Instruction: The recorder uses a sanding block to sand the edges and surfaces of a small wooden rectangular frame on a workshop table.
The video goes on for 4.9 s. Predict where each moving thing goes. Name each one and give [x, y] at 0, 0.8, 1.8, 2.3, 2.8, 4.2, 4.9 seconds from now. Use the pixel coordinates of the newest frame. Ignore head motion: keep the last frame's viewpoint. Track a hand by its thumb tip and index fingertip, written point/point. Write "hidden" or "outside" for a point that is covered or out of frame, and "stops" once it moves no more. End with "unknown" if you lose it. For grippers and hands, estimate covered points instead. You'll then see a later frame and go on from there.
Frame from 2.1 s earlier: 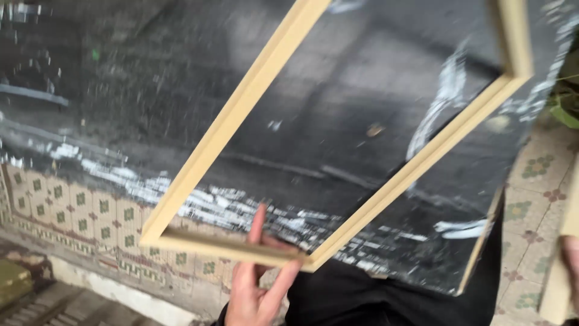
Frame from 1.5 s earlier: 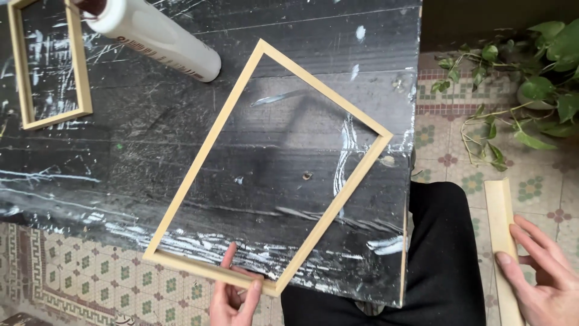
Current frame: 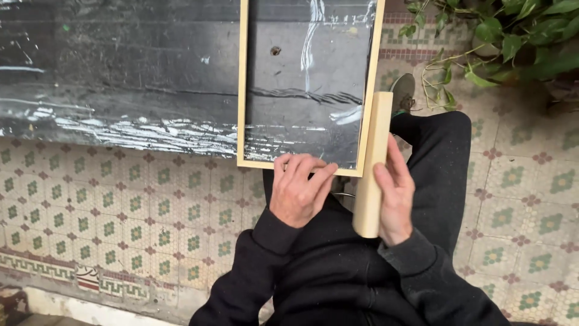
rectangular wooden frame: [308, 68] [301, 71] [301, 80] [300, 72] [302, 81] [304, 71] [296, 70]
long wooden sanding block: [374, 165] [377, 95] [377, 115] [375, 136] [363, 196] [359, 137] [357, 187]
left hand: [330, 176]/[334, 162] [349, 178]/[355, 139] [352, 184]/[357, 147] [351, 179]/[353, 146] [350, 180]/[353, 144] [337, 174]/[344, 138] [344, 173]/[348, 135]
right hand: [377, 164]/[385, 135] [370, 112]/[388, 76] [370, 121]/[385, 83] [371, 142]/[385, 111] [365, 178]/[379, 145] [358, 144]/[374, 110] [357, 194]/[369, 160]

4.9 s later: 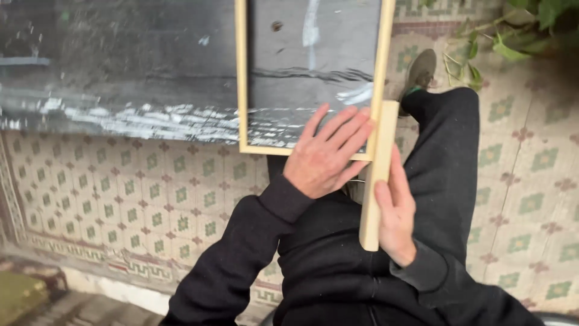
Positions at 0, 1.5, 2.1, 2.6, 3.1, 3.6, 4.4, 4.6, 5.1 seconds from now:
rectangular wooden frame: [311, 47] [319, 49] [308, 63] [296, 71] [306, 66] [317, 58] [323, 50] [327, 52] [317, 53]
long wooden sanding block: [379, 176] outside [397, 59] [391, 87] [393, 79] outside outside outside outside
left hand: [364, 161]/[370, 118] [366, 166]/[376, 124] [363, 171]/[370, 132] [355, 174]/[356, 139] [363, 168]/[367, 130] [366, 167]/[374, 128] [365, 161]/[379, 126] [371, 166]/[378, 130] [368, 167]/[376, 124]
right hand: [379, 183]/[393, 146] outside [394, 70]/[414, 24] [388, 90]/[405, 41] [393, 78]/[412, 34] outside outside outside outside

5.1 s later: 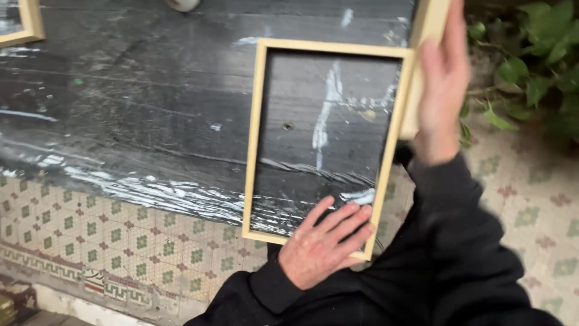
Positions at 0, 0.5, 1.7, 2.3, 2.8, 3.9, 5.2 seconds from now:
rectangular wooden frame: [322, 145] [318, 143] [325, 141] [326, 131] [326, 143] stops
long wooden sanding block: [423, 45] [402, 84] [454, 93] [390, 252] [427, 88] [431, 100] [421, 127]
left hand: [362, 264]/[373, 226] [354, 263]/[366, 223] [356, 256]/[364, 216] [361, 260]/[365, 221] [358, 264]/[372, 219] [359, 257]/[372, 211] [362, 256]/[373, 212]
right hand: [424, 60]/[453, 18] [414, 61]/[417, 48] [473, 102]/[484, 70] [400, 256]/[402, 221] [421, 87]/[451, 47] [423, 107]/[454, 57] [418, 139]/[447, 94]

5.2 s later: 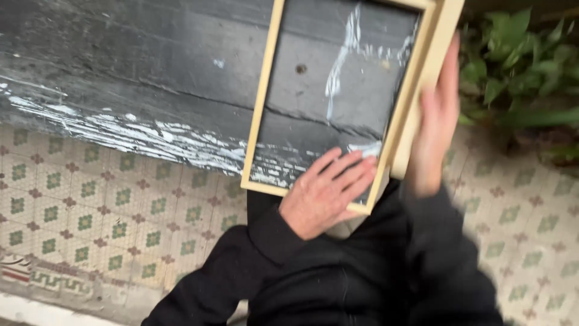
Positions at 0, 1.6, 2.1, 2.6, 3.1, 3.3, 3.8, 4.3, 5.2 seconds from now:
rectangular wooden frame: [331, 94] [328, 85] [329, 90] [329, 90] [329, 90] [329, 90] [304, 113] [294, 125] [296, 113]
long wooden sanding block: [428, 80] hidden [439, 199] [444, 206] [452, 204] [454, 202] [465, 218] [421, 217] [414, 190]
left hand: [358, 211]/[375, 164] [354, 211]/[371, 158] [349, 211]/[373, 172] [381, 173]/[375, 144] outside [358, 99]/[393, 92] [323, 5]/outside [198, 109]/[189, 102] [363, 209]/[377, 182]

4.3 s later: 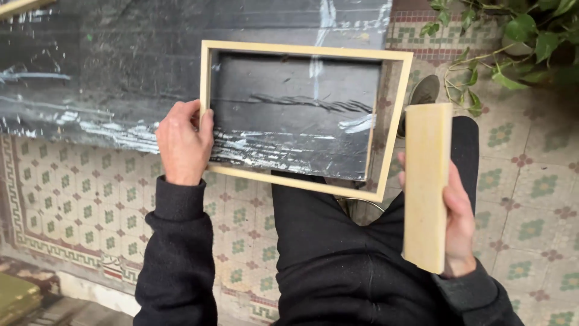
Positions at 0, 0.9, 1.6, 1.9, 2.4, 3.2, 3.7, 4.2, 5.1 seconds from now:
rectangular wooden frame: [300, 116] [291, 101] [296, 103] [295, 102] [295, 105] [293, 111] [285, 110] stops
long wooden sanding block: [427, 187] [418, 160] [393, 158] [394, 146] [404, 70] [406, 82] [399, 45] [403, 32] [398, 24]
left hand: [208, 110]/[201, 105] [366, 184]/[373, 154] [367, 184]/[370, 149] [368, 184]/[370, 151] [367, 186]/[373, 151] [366, 187]/[371, 153] [360, 190]/[369, 157] [353, 191]/[362, 159] [351, 189]/[361, 157]
right hand: [447, 181]/[432, 142] [422, 169]/[430, 129] [384, 171]/[404, 134] [393, 152]/[413, 115] [399, 83]/[423, 40] [400, 95]/[421, 57] [393, 66]/[416, 25] [394, 55]/[414, 14] [389, 53]/[411, 12]

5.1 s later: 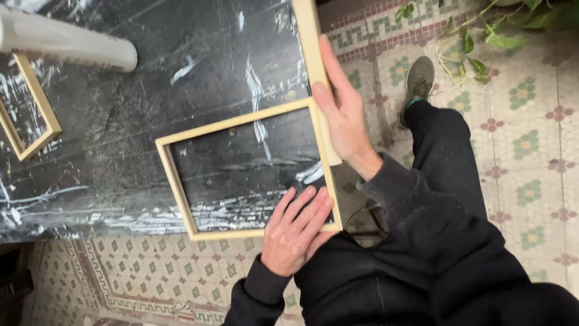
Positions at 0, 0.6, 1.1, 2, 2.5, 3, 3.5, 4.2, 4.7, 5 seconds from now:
long wooden sanding block: [318, 72] [337, 199] [338, 188] [350, 203] [351, 171] [340, 130] [337, 100] [344, 227] [328, 181] [356, 63]
right hand: [319, 101]/[327, 57] [334, 198]/[342, 151] [339, 189]/[343, 135] [342, 200]/[359, 156] [346, 188]/[361, 143] [337, 163]/[360, 115] [336, 131]/[354, 84] [345, 245]/[341, 216] [336, 214]/[326, 189] [355, 67]/[363, 26]

